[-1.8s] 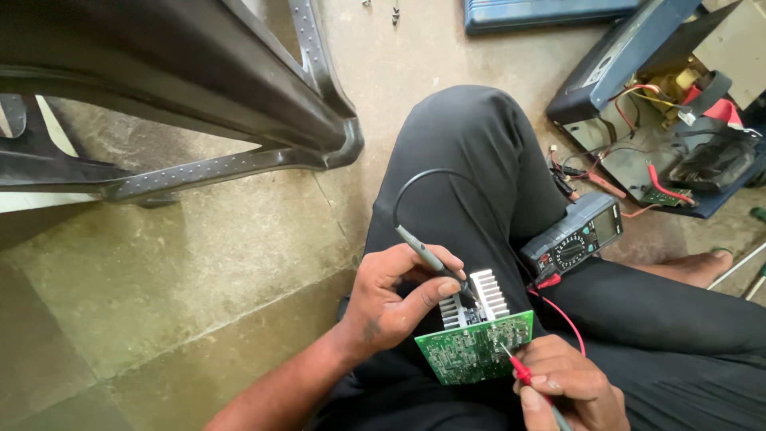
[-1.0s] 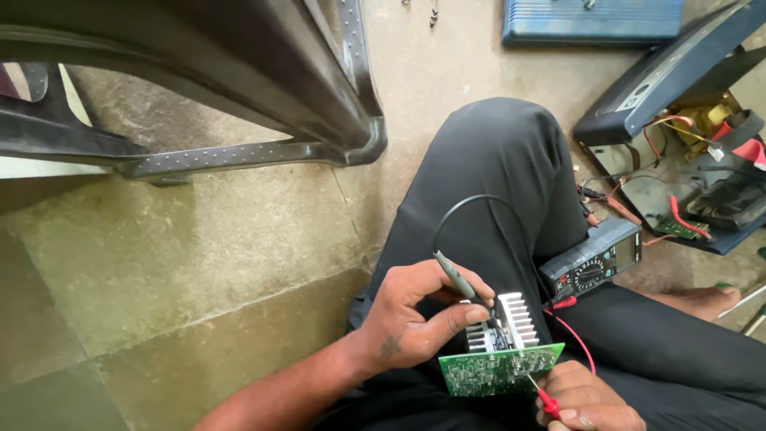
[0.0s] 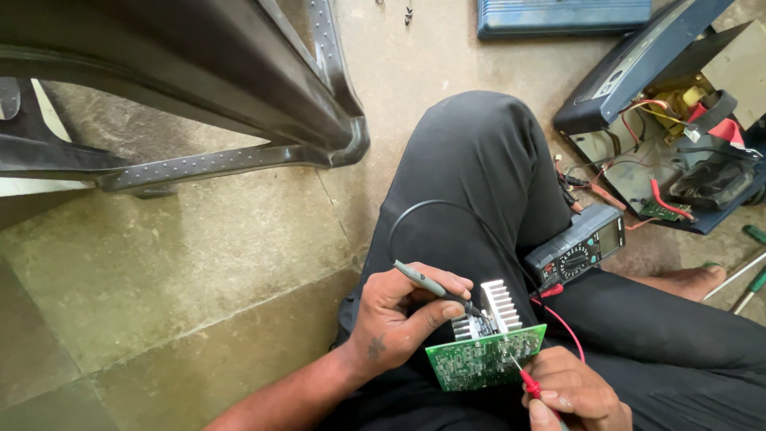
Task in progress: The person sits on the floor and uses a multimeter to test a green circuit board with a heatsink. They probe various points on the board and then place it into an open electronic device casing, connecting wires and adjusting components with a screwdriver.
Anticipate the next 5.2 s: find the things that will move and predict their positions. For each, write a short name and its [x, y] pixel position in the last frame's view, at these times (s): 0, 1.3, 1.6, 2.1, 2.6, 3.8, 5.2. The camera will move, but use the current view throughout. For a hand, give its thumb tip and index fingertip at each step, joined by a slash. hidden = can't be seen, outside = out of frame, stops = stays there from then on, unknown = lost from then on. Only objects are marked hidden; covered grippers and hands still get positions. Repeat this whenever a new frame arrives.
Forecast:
green circuit board with heatsinks: [486, 346] [479, 346] [477, 339] [477, 338] [472, 339] stops
red-tipped test probe: [536, 391] [525, 398] [531, 402] [539, 405] stops
black-tipped grey test probe: [436, 289] [431, 286] [421, 278] [406, 270] [397, 268] stops
left hand: [453, 308]/[458, 291] [450, 306]/[454, 289] [440, 299]/[445, 282] [428, 293]/[432, 273] [419, 291]/[420, 272] [408, 289]/[410, 268] [413, 294]/[414, 274]
right hand: [532, 392]/[558, 393] [514, 388]/[538, 393] [516, 386]/[538, 391] [520, 384]/[541, 391] [512, 383]/[541, 394] [516, 384]/[545, 395] [512, 388]/[539, 397]

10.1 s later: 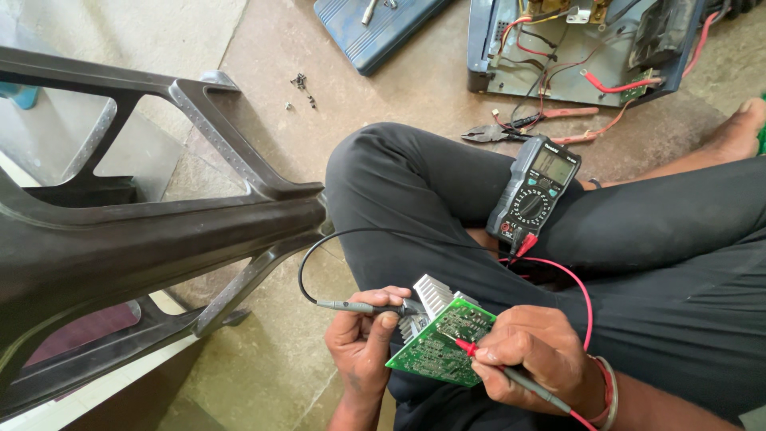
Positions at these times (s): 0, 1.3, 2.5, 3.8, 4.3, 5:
red-tipped test probe: [499, 366] [499, 368] [502, 368] [544, 318] [523, 307] [494, 314]
black-tipped grey test probe: [361, 306] [364, 306] [365, 307] [366, 293] [354, 278] [371, 278]
left hand: [394, 313]/[385, 298] [395, 314]/[387, 297] [395, 314]/[387, 297] [386, 304]/[382, 286] [372, 291]/[373, 273] [385, 296]/[389, 275]
right hand: [475, 361]/[491, 352] [474, 356]/[489, 353] [475, 357]/[491, 352] [523, 326]/[522, 303] [500, 314]/[494, 289] [475, 322]/[466, 304]

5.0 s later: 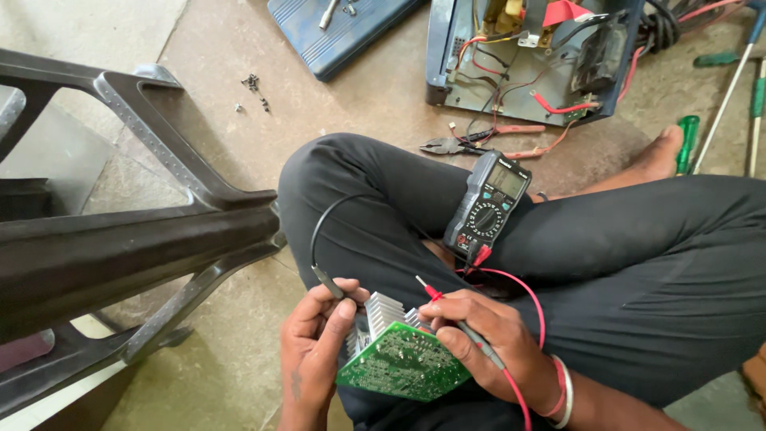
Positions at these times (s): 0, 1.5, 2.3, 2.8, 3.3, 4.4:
digital multimeter: [488, 208] [488, 208] [525, 161] [299, 88] outside [264, 328]
red-tipped test probe: [458, 321] [615, 156] [562, 102] [343, 87] hidden [270, 283]
black-tipped grey test probe: [333, 287] [337, 265] [399, 174] hidden hidden hidden
left hand: [347, 306]/[352, 284] [330, 270]/[342, 250] [407, 198]/[422, 186] [348, 127]/[301, 76] outside [251, 335]/[268, 303]
right hand: [441, 330]/[431, 312] [600, 135]/[573, 109] [534, 150]/[543, 89] [326, 73]/outside [350, 52]/outside [378, 249]/[343, 230]

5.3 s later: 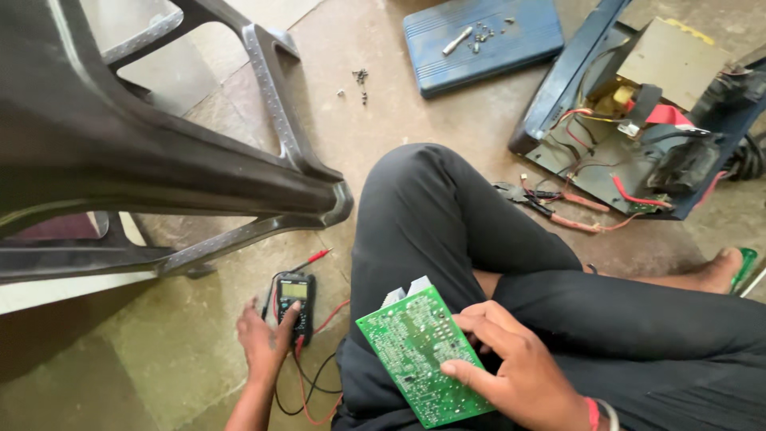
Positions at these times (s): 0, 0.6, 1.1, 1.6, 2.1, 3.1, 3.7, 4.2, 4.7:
green circuit board with heatsinks: [425, 356] [431, 312] [484, 117] [398, 134] [400, 128] [512, 56] [508, 74] [517, 72] [530, 110]
left hand: [297, 304]/[254, 296] [415, 377]/[414, 306] [373, 133]/[456, 57] [360, 108]/[399, 67] [353, 80]/[387, 61] [459, 39]/[521, 22] [446, 52]/[510, 23] [458, 56]/[526, 34] [448, 75]/[545, 64]
right hand: [448, 368]/[449, 324] [452, 367]/[437, 329] [705, 240]/[738, 183] [640, 340]/[632, 298] [599, 284]/[602, 253] [550, 195]/[591, 145] [735, 118]/[739, 77] [720, 90]/[734, 66] [564, 154]/[568, 105]

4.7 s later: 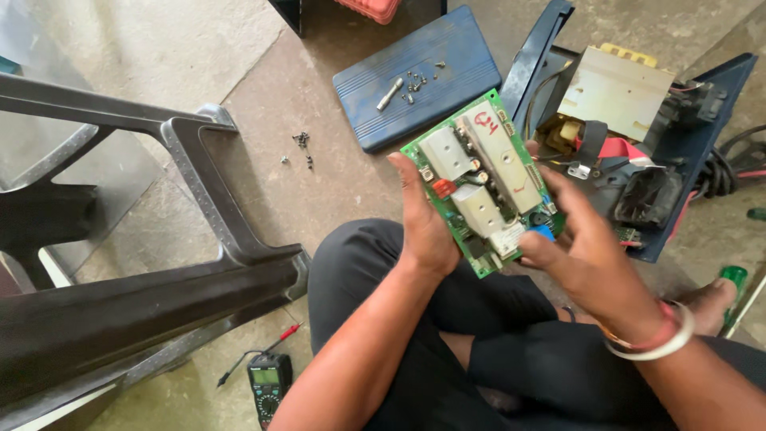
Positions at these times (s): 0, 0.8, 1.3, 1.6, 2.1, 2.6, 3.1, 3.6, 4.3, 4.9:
green circuit board with heatsinks: [482, 183] [556, 190] outside outside outside outside outside outside [747, 181] [721, 170]
left hand: [389, 156]/[495, 126] [476, 184]/[527, 172] [518, 179]/[529, 164] [572, 241]/[569, 216] [564, 204]/[586, 168] [572, 159]/[591, 146] [593, 195]/[603, 164] [569, 228]/[588, 211] [521, 237]/[524, 230] [546, 203]/[556, 193]
right hand: [521, 238]/[525, 168] [557, 247]/[607, 174] [748, 231]/outside outside outside outside outside outside [728, 210]/[762, 128] [703, 185]/[756, 135]

